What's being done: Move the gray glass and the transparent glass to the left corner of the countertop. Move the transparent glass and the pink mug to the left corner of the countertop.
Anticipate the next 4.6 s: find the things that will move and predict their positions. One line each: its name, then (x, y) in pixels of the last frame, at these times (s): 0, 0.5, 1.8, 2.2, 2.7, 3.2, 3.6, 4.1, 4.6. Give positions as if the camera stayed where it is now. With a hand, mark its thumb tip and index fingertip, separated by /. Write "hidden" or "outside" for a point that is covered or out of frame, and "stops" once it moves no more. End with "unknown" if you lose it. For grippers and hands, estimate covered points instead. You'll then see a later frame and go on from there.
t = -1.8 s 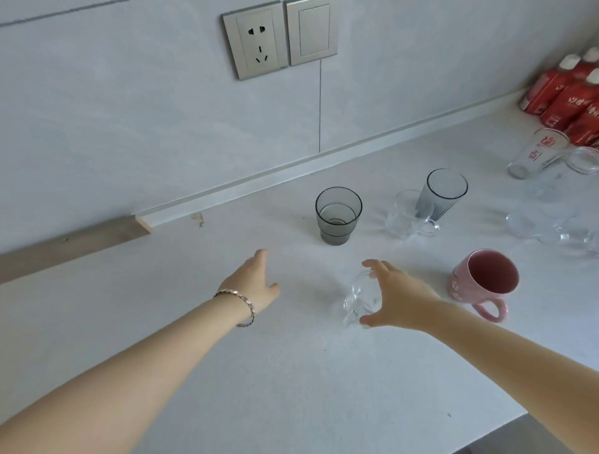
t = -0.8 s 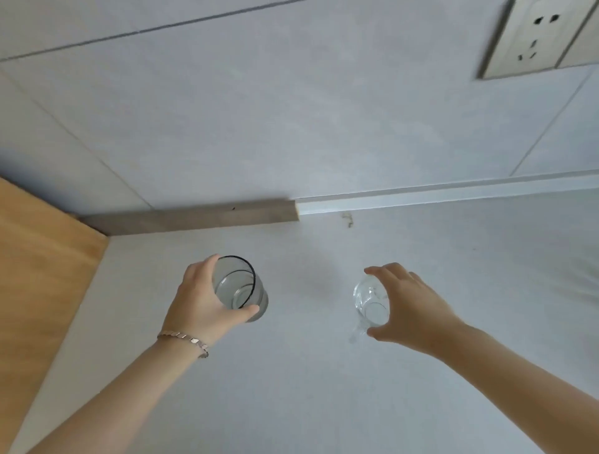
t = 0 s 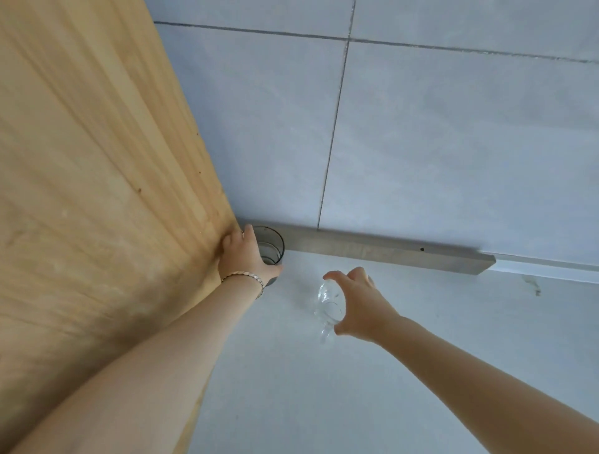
smoky gray ringed glass: (268, 251) (267, 244) hidden hidden hidden hidden hidden (248, 246) (248, 246)
clear glass mug: (331, 301) (304, 257) (290, 248) stops
pink mug: outside outside outside outside outside outside outside (516, 369) (425, 313)
clear glass mug: outside outside outside outside outside outside outside (386, 320) (341, 259)
left hand: (282, 265)/(246, 224) (278, 260)/(248, 213) (484, 423)/(475, 422) outside outside outside outside (394, 354)/(395, 296) (332, 264)/(353, 236)
right hand: (333, 327)/(322, 274) (310, 276)/(311, 224) outside outside outside outside outside (520, 401)/(527, 331) (417, 333)/(434, 281)

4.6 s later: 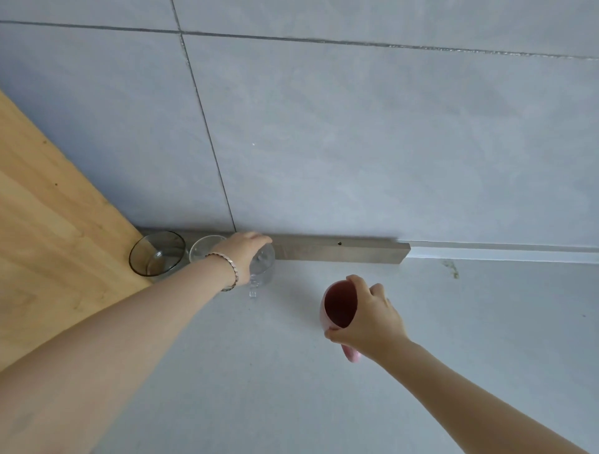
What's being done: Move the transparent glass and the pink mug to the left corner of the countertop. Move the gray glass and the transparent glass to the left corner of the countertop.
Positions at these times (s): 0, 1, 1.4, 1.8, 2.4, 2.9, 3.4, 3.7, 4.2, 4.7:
pink mug: (340, 309) (296, 260) stops
ribbed gray glass: outside outside outside outside outside outside (456, 394) (298, 368) (255, 372) (255, 371)
clear glass mug: outside outside outside outside outside outside (595, 390) (442, 359) (338, 268) (337, 260)
left hand: (245, 268)/(269, 237) (302, 310)/(304, 295) (534, 410)/(537, 408) outside outside outside (475, 422)/(441, 356) (316, 391)/(286, 332) (269, 390)/(250, 334) (269, 387)/(248, 332)
right hand: (325, 330)/(345, 276) (354, 344)/(352, 323) outside outside outside outside outside (436, 389)/(444, 328) (319, 278)/(353, 252) (327, 278)/(356, 253)

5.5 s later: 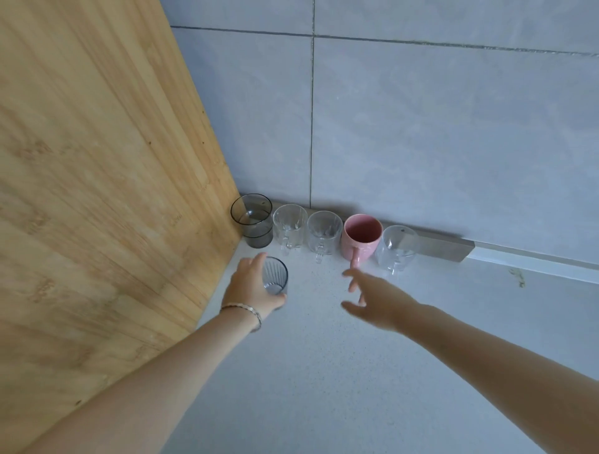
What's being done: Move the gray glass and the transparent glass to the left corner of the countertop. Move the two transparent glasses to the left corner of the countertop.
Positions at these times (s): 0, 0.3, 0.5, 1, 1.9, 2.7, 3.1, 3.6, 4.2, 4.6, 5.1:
ribbed gray glass: (273, 276) (244, 246) (241, 251) (229, 243) stops
clear glass mug: outside outside outside outside outside outside hidden hidden outside (482, 370) (378, 330)
clear glass mug: hidden hidden hidden hidden hidden hidden hidden hidden outside (342, 361) (273, 273)
left hand: (286, 293)/(267, 252) (253, 259)/(234, 230) (247, 259)/(229, 231) (326, 293)/(322, 282) outside outside unknown
right hand: (342, 302)/(341, 274) (334, 318)/(331, 305) (344, 319)/(341, 307) (401, 341)/(395, 329) outside outside unknown

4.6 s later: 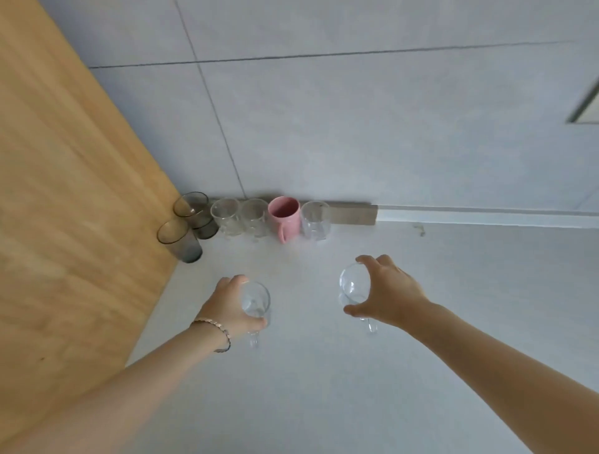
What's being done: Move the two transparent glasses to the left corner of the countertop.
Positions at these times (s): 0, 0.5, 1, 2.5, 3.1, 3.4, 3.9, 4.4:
clear glass mug: (357, 288) (284, 277) (244, 259) hidden hidden hidden hidden hidden
clear glass mug: (255, 302) (209, 254) (210, 246) hidden hidden hidden hidden hidden
left hand: (265, 323)/(252, 285) (214, 267)/(206, 241) (215, 254)/(208, 222) outside outside outside outside outside
right hand: (341, 310)/(354, 256) (273, 297)/(284, 251) (230, 271)/(254, 241) outside outside outside outside outside

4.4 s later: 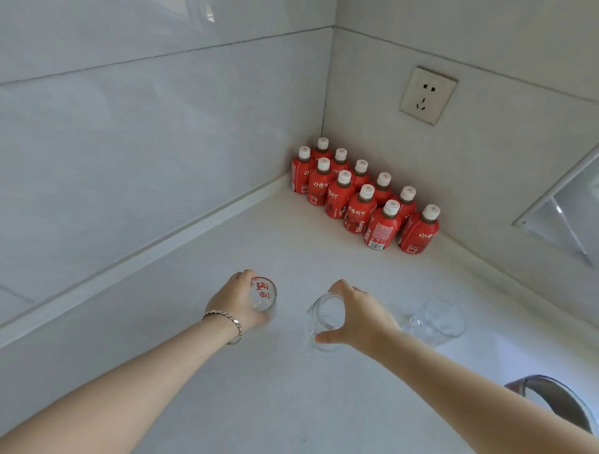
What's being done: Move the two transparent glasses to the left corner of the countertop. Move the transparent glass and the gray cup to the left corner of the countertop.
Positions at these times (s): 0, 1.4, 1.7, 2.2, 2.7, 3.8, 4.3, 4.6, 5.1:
glass jar mug with handle: (328, 320) hidden hidden outside outside stops
gray cup with brown sleeve: (552, 401) (552, 401) (552, 401) (552, 401) (552, 401) (552, 401) (552, 401) (530, 407) (544, 421)

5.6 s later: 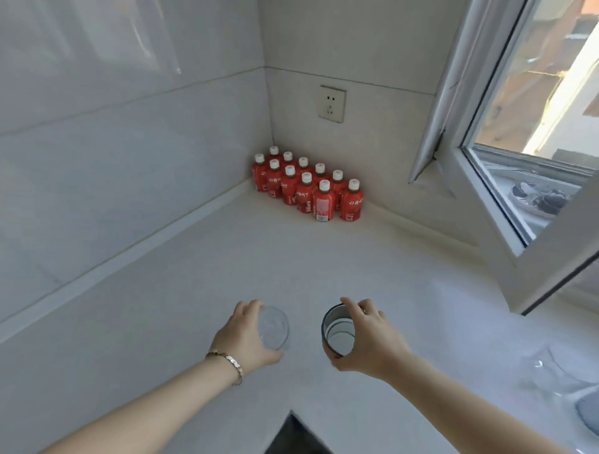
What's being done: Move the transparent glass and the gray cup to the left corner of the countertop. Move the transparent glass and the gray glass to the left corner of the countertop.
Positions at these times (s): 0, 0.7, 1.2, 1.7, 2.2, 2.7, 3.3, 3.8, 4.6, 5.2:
small clear glass mug: (271, 328) outside hidden hidden hidden hidden hidden hidden hidden hidden
gray cup with brown sleeve: (340, 332) outside hidden hidden hidden hidden hidden hidden hidden hidden
left hand: (285, 351)/(267, 306) outside unknown
right hand: (325, 355)/(339, 294) outside unknown

